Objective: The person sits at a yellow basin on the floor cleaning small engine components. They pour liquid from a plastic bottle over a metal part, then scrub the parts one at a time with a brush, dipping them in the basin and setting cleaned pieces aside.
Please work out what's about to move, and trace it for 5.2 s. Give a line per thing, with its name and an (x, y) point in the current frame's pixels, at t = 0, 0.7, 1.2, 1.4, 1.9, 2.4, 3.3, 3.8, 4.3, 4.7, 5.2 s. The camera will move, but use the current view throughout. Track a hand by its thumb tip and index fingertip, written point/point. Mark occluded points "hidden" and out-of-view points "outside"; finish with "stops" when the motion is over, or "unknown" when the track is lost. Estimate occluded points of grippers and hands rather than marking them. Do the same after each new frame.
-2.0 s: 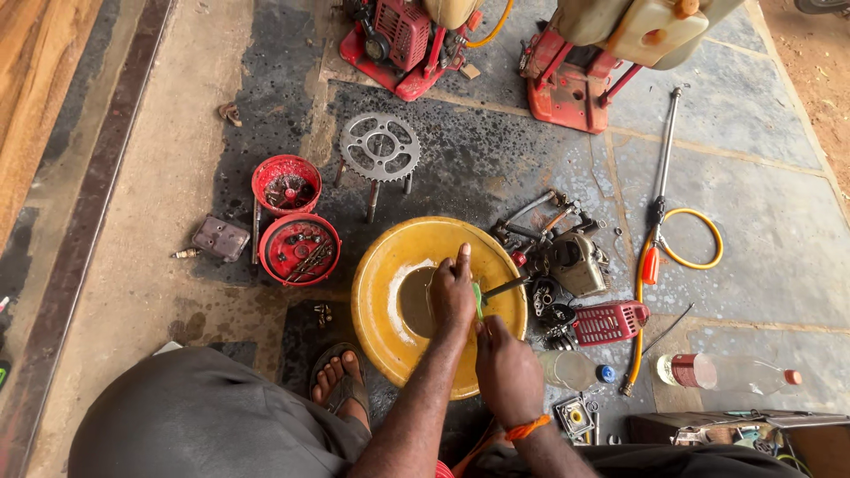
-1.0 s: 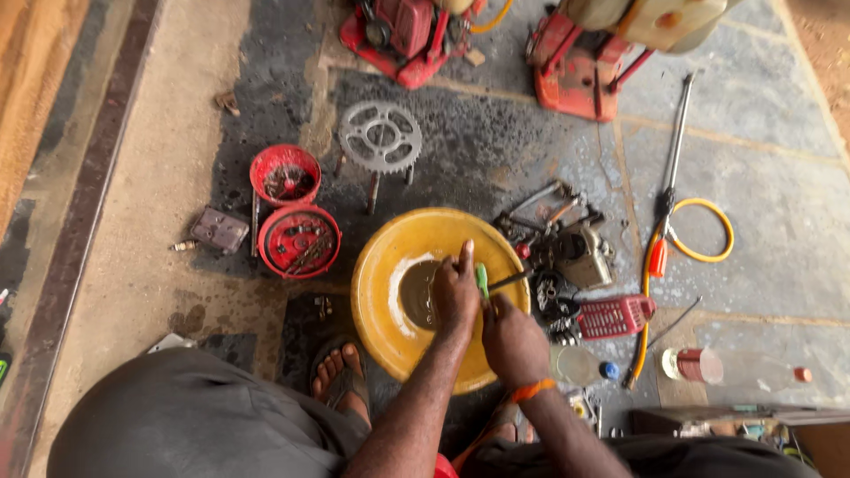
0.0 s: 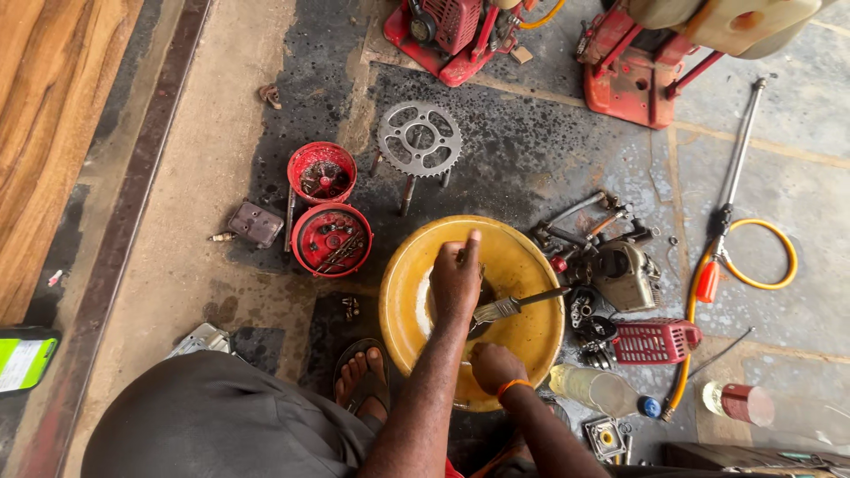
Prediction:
green toothbrush: (517, 299) (522, 321) (518, 339) (538, 328) (531, 330) (523, 324) (471, 358) stops
small metal carburetor: hidden (505, 279) (496, 282) (503, 288) (506, 289) (483, 279) (499, 288) (469, 282) (484, 280) stops
plastic bottle with blue cap: (598, 389) (598, 389) (598, 389) (598, 389) (598, 389) (598, 389) (573, 414) (612, 387) (732, 330) (655, 326) (712, 351)
black-handled paintbrush: (521, 303) (521, 303) (521, 303) (521, 303) (521, 303) (521, 303) (521, 303) (521, 283) (501, 261) stops
left hand: (475, 237)/(470, 255) (496, 249)/(517, 268) (496, 254)/(513, 268) (508, 251)/(524, 271) (511, 257)/(528, 280) (471, 242)/(496, 259) (507, 278)/(503, 265) (502, 279)/(493, 270) (504, 288)/(490, 267) (470, 261)/(487, 268) (483, 253)/(489, 265)
right hand: (472, 343)/(472, 345) (515, 322)/(521, 312) (516, 327)/(520, 325) (538, 324)/(544, 323) (526, 329)/(529, 331) (517, 335)/(512, 339) (556, 416)/(581, 392) (624, 354)/(599, 356) (666, 319)/(680, 283) (574, 321)/(589, 297) (608, 329)/(632, 302)

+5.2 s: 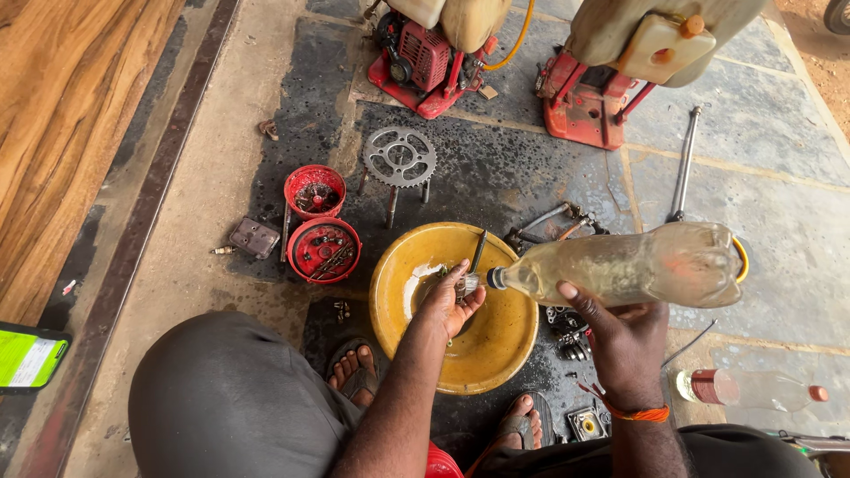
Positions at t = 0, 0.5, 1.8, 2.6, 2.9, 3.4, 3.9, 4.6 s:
green toothbrush: (454, 337) (454, 337) (454, 337) (454, 337) (454, 337) (454, 337) (447, 286) (496, 293)
small metal carburetor: (466, 284) (471, 285) (471, 288) (470, 283) (468, 282) (457, 274) (425, 276) (458, 271)
plastic bottle with blue cap: (624, 268) (635, 275) (612, 270) (565, 380) (557, 380) (568, 364) stops
left hand: (463, 256)/(469, 268) (466, 260)/(474, 269) (472, 267)/(469, 267) (468, 263)/(471, 263) (463, 265)/(468, 261) (446, 259)/(456, 260) (412, 259)/(419, 262) (456, 247)/(457, 251)
right hand: (564, 291)/(584, 270) (571, 297)/(592, 273) (570, 299)/(591, 277) (570, 360)/(558, 381) (557, 367)/(570, 374) (554, 338)/(580, 344) (437, 337)/(443, 317) (515, 323)/(507, 325)

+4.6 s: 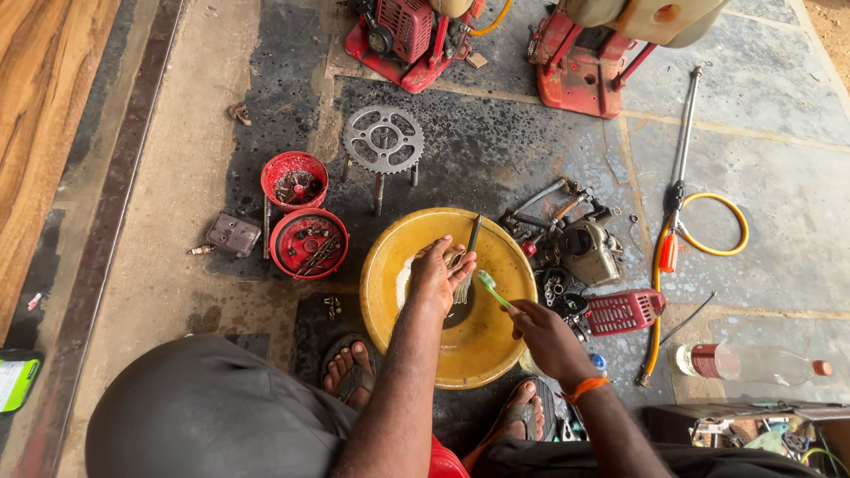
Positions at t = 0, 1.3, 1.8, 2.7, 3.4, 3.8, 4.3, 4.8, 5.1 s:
green toothbrush: (494, 291) (486, 293) (493, 287) (479, 313) (477, 313) (486, 309) (487, 299) (492, 305) (489, 298)
small metal carburetor: (453, 259) (473, 252) (481, 256) (474, 279) (478, 279) (477, 291) (480, 282) (476, 272) (471, 274)
left hand: (449, 234)/(451, 238) (488, 248)/(481, 245) (477, 255)/(484, 247) (475, 259)/(470, 272) (478, 259)/(479, 276) (477, 269)/(473, 296) (480, 262)/(484, 266) (483, 256)/(482, 272) (486, 265)/(484, 267)
right hand: (514, 311)/(506, 312) (493, 304)/(482, 325) (500, 298)/(498, 311) (490, 316)/(480, 332) (487, 316)/(480, 336) (489, 323)/(498, 327) (497, 315)/(503, 313) (497, 302)/(485, 319) (496, 310)/(501, 324)

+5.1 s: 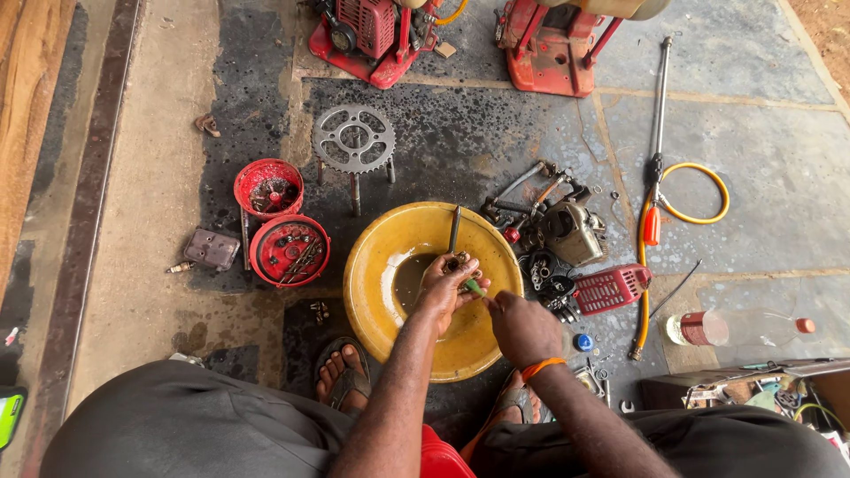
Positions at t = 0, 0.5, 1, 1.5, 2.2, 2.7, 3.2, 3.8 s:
green toothbrush: (475, 289) (475, 288) (478, 293) (478, 290) (465, 325) (462, 332) stops
small metal carburetor: (457, 267) (459, 263) (461, 261) (452, 264) (435, 258) (444, 263) stops
plastic bottle with blue cap: (564, 339) (564, 339) (564, 339) (564, 339) (564, 339) (547, 344) (542, 352) (634, 272)
left hand: (471, 256)/(469, 258) (471, 259)/(473, 261) (470, 256)/(476, 260) (469, 267)/(456, 268) (428, 237)/(439, 248) (443, 244)/(439, 249) (432, 240)/(443, 255) (432, 246)/(461, 258)
right hand: (484, 300)/(491, 314) (487, 298)/(493, 315) (486, 295)/(477, 317) (481, 301)/(495, 304) (475, 332)/(482, 319) (535, 322)/(558, 318) (538, 328)/(530, 352) (668, 267)/(626, 248)

